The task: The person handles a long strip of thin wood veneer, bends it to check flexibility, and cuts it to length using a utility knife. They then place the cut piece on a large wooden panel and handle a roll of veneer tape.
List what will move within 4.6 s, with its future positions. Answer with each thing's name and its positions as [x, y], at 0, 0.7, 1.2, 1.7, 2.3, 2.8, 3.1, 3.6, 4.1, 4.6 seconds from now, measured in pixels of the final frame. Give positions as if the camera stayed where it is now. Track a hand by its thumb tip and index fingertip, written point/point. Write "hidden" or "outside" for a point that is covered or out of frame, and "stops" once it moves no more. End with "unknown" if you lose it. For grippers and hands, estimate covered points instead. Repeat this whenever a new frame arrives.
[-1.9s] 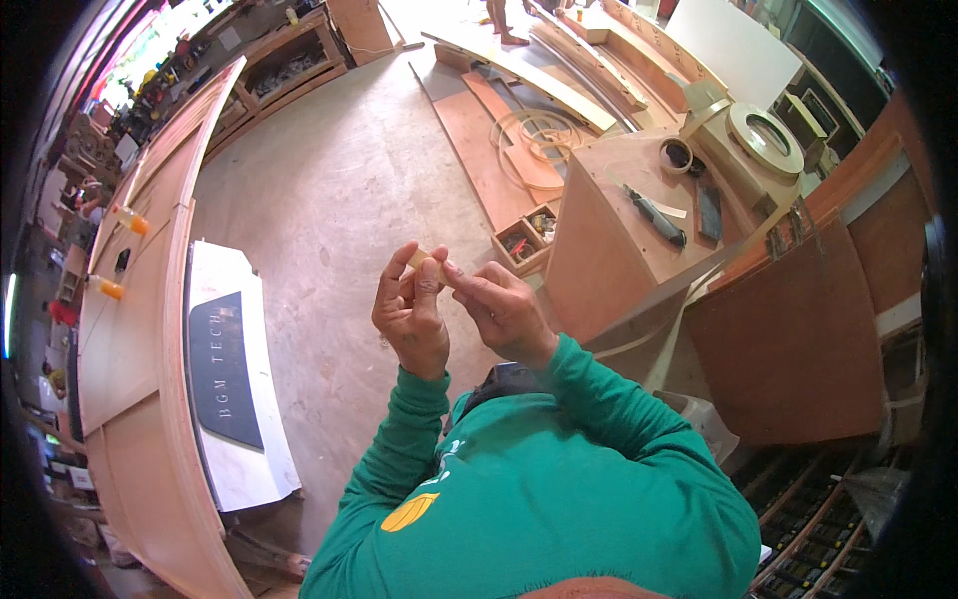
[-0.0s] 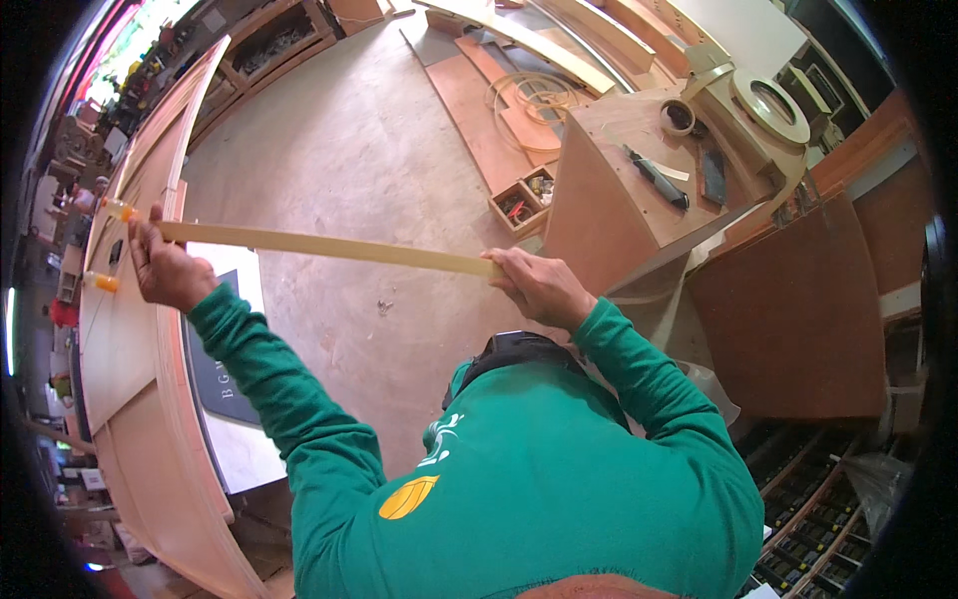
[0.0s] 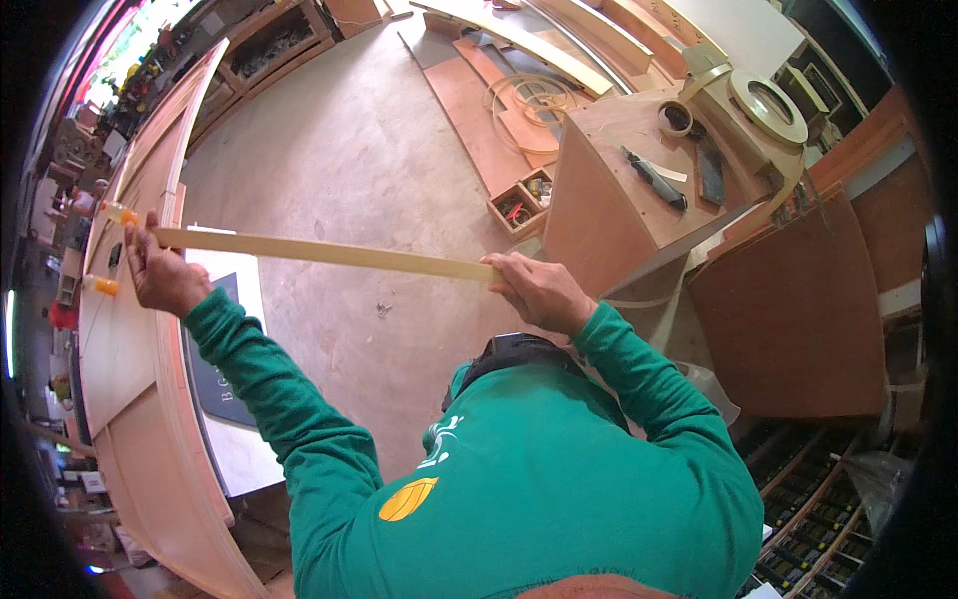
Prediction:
long pale veneer strip: [329, 253] [382, 297] [459, 309] [401, 292] [396, 314] [490, 317] [504, 313] [515, 317] [537, 322] [606, 277]
long pale veneer strip: [329, 253] [382, 297] [459, 309] [433, 290] [429, 309] [497, 316] [516, 313] [542, 316] [546, 319] [634, 280]
left hand: [139, 231]/[132, 224] [280, 241]/[249, 229] [454, 303]/[429, 316] [346, 284]/[328, 301] [333, 313]/[314, 327] [492, 317]/[496, 306] [523, 313]/[521, 326] [519, 323]/[501, 332] [537, 326]/[528, 344] [596, 280]/[582, 288]
right hand: [495, 288]/[489, 261] [477, 307]/[479, 293] [473, 323]/[478, 307] [529, 301]/[527, 279] [532, 313]/[530, 292] [515, 325]/[512, 307] [538, 322]/[528, 303] [586, 312]/[588, 312] [575, 323]/[571, 319] [659, 294]/[669, 288]

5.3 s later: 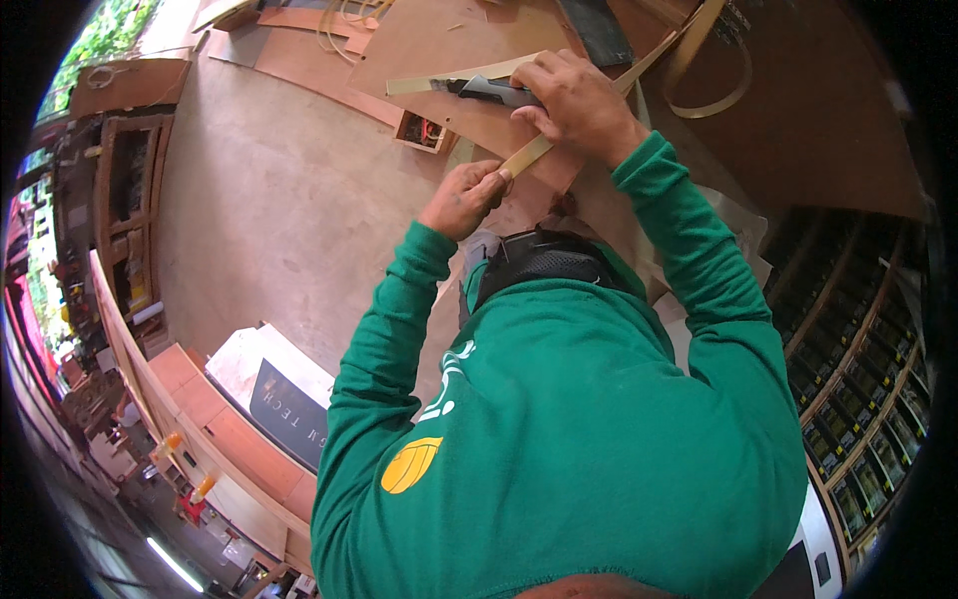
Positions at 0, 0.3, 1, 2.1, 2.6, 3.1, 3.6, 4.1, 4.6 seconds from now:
black and yellow utility knife: [509, 94] [495, 86] [452, 71] [538, 149] [542, 146] [613, 177] [586, 189] [583, 193] [577, 195]
long pale veneer strip: [506, 174] [510, 174] [429, 181] [513, 182] [523, 171] [433, 286] [542, 181] [546, 178] [434, 283]
long pale veneer strip: [522, 157] [525, 162] [524, 164] [526, 169] [531, 163] [548, 170] stops
short veneer offcut: [472, 73] [464, 71] [477, 51] [488, 49] stops
left hand: [508, 172]/[505, 196] [513, 172]/[514, 197] [513, 171]/[508, 185] [537, 169]/[527, 198] [530, 163]/[523, 189] [540, 172]/[533, 198] [542, 171]/[534, 200] [542, 172]/[540, 196] [544, 172]/[539, 193]
right hand: [521, 109]/[522, 84] [513, 98]/[509, 78] [457, 84]/[458, 66] [543, 161]/[549, 145] [547, 155]/[553, 146] [614, 186]/[608, 155] [589, 203]/[581, 170] [584, 206]/[576, 166] [583, 211]/[578, 172]

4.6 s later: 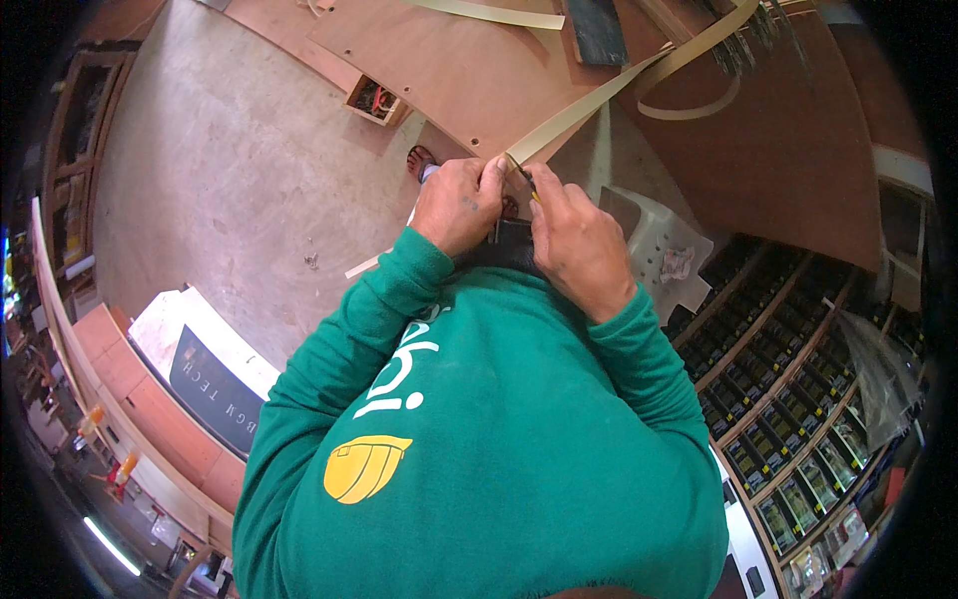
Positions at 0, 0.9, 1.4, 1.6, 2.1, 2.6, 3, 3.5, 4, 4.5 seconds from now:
black and yellow utility knife: [534, 193] [541, 201] [559, 212] [553, 195] [542, 194] [537, 192] [534, 194] [534, 194] [540, 203] [550, 207]
long pale veneer strip: [362, 268] [501, 167] [499, 169] [500, 166] [505, 163] [502, 163] [501, 164] [501, 164] [500, 164] [413, 210]
right hand: [537, 211]/[538, 169] [549, 225]/[554, 194] [561, 225]/[562, 191] [549, 208]/[551, 166] [540, 206]/[542, 164] [539, 206]/[537, 160] [537, 208]/[535, 168] [542, 210]/[542, 173] [548, 221]/[550, 188] [551, 219]/[554, 192]

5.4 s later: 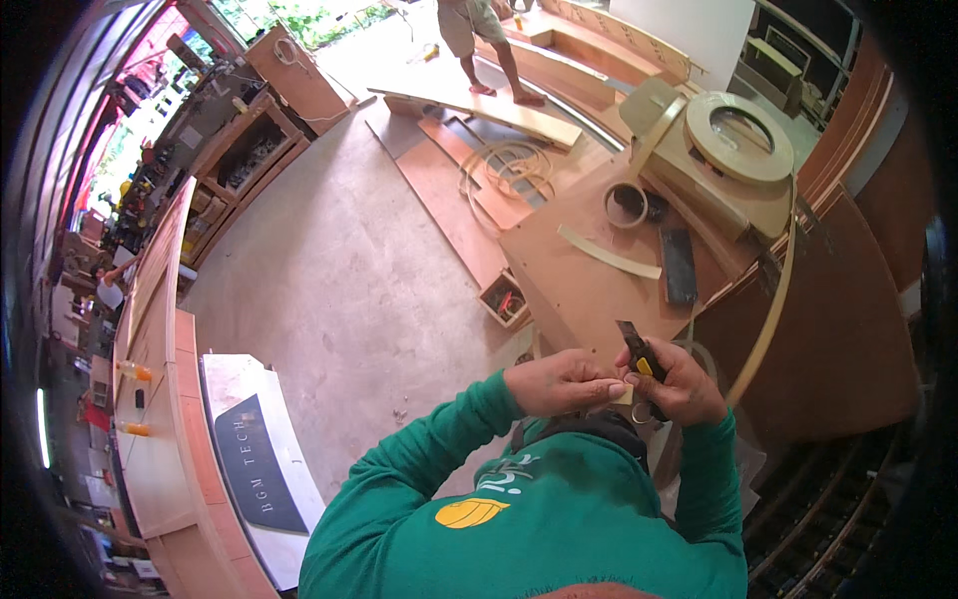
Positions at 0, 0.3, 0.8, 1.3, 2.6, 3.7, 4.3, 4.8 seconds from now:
black and yellow utility knife: [645, 367] [683, 329] [643, 283] [629, 288] [526, 379] hidden hidden hidden
long pale veneer strip: [621, 394] [603, 383] [519, 374] [443, 390] [247, 555] [250, 443] hidden hidden
long pale veneer strip: [621, 394] [601, 385] [504, 382] [449, 391] [242, 549] [273, 509] [373, 547] [380, 586]
left hand: [618, 388]/[588, 413] [593, 379]/[580, 403] [495, 315]/[500, 342] [335, 372]/[366, 381] [164, 494]/[172, 483] [164, 470]/[170, 481] [298, 567]/[304, 570] [315, 586]/[321, 586]
right hand: [626, 379]/[624, 367] [668, 334]/[672, 321] [633, 282]/[635, 271] [616, 282]/[617, 287] [414, 340]/[393, 335] [168, 374]/[175, 379] unknown

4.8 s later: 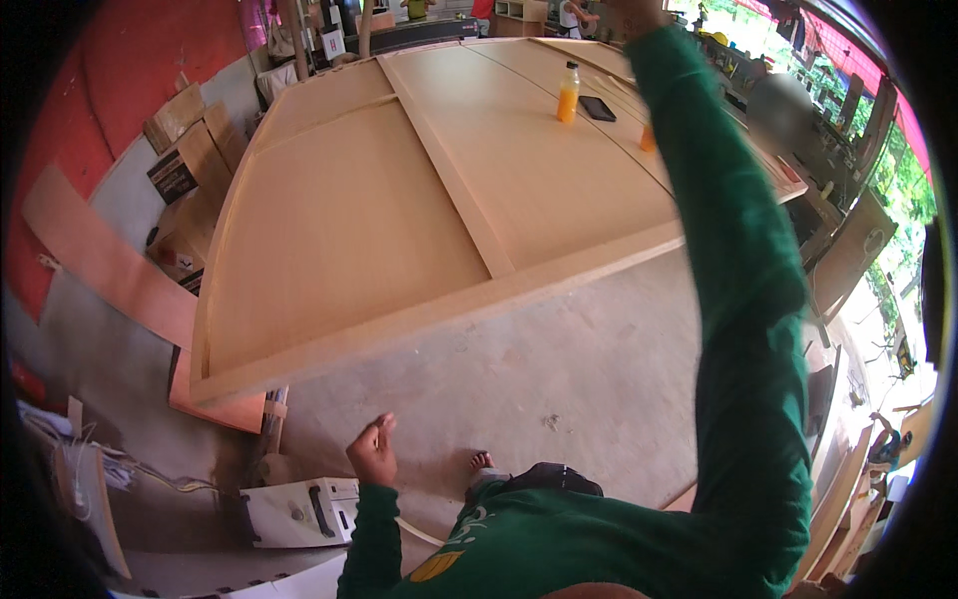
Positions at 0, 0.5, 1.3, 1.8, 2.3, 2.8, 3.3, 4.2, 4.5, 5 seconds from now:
long pale veneer strip: hidden [507, 116] [540, 142] stops
long pale veneer strip: [418, 533] [435, 509] [512, 405] [542, 497] [577, 497] [650, 470] [663, 478] [627, 507] [611, 468] [655, 475]
left hand: [393, 419]/[391, 416] [396, 439]/[393, 431] [340, 420]/[396, 397] [493, 468]/[528, 437] [567, 521]/[577, 518] [637, 517]/[620, 531] [571, 574]/[553, 587] [575, 558]/[555, 522] [606, 537]/[581, 510] [591, 523]/[567, 516]
right hand: outside [513, 140]/[505, 130] [594, 252]/[558, 229] [615, 401]/[572, 390] [582, 517]/[552, 481] [695, 370]/[693, 332] [788, 265]/[787, 233] [726, 413]/[702, 407] [737, 381]/[724, 372] [794, 356]/[784, 333]

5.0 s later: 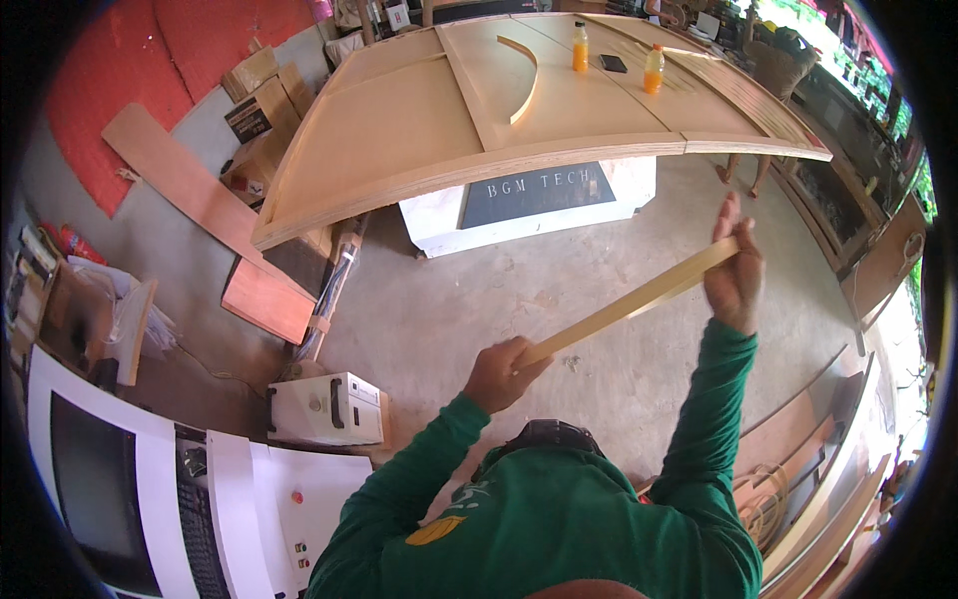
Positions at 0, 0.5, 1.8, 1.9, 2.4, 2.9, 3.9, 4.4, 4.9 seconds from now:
long pale veneer strip: [611, 314] [599, 312] [615, 333] [603, 343] [610, 354] [587, 348] [572, 80] [536, 57] [547, 104]
left hand: [550, 362]/[530, 357] [588, 342]/[581, 341] [484, 418]/[465, 445] [458, 427]/[440, 454] [361, 458]/[346, 477] [341, 428]/[341, 449] outside [524, 14]/[499, 4] [552, 82]/[542, 78]
right hand: [750, 221]/[734, 197] [596, 318]/[585, 302] [698, 244]/[692, 218] [710, 238]/[705, 212] [774, 220]/[770, 198] [814, 203]/[811, 186] [799, 342]/[812, 348] [549, 78]/[560, 79] [547, 106]/[554, 97]

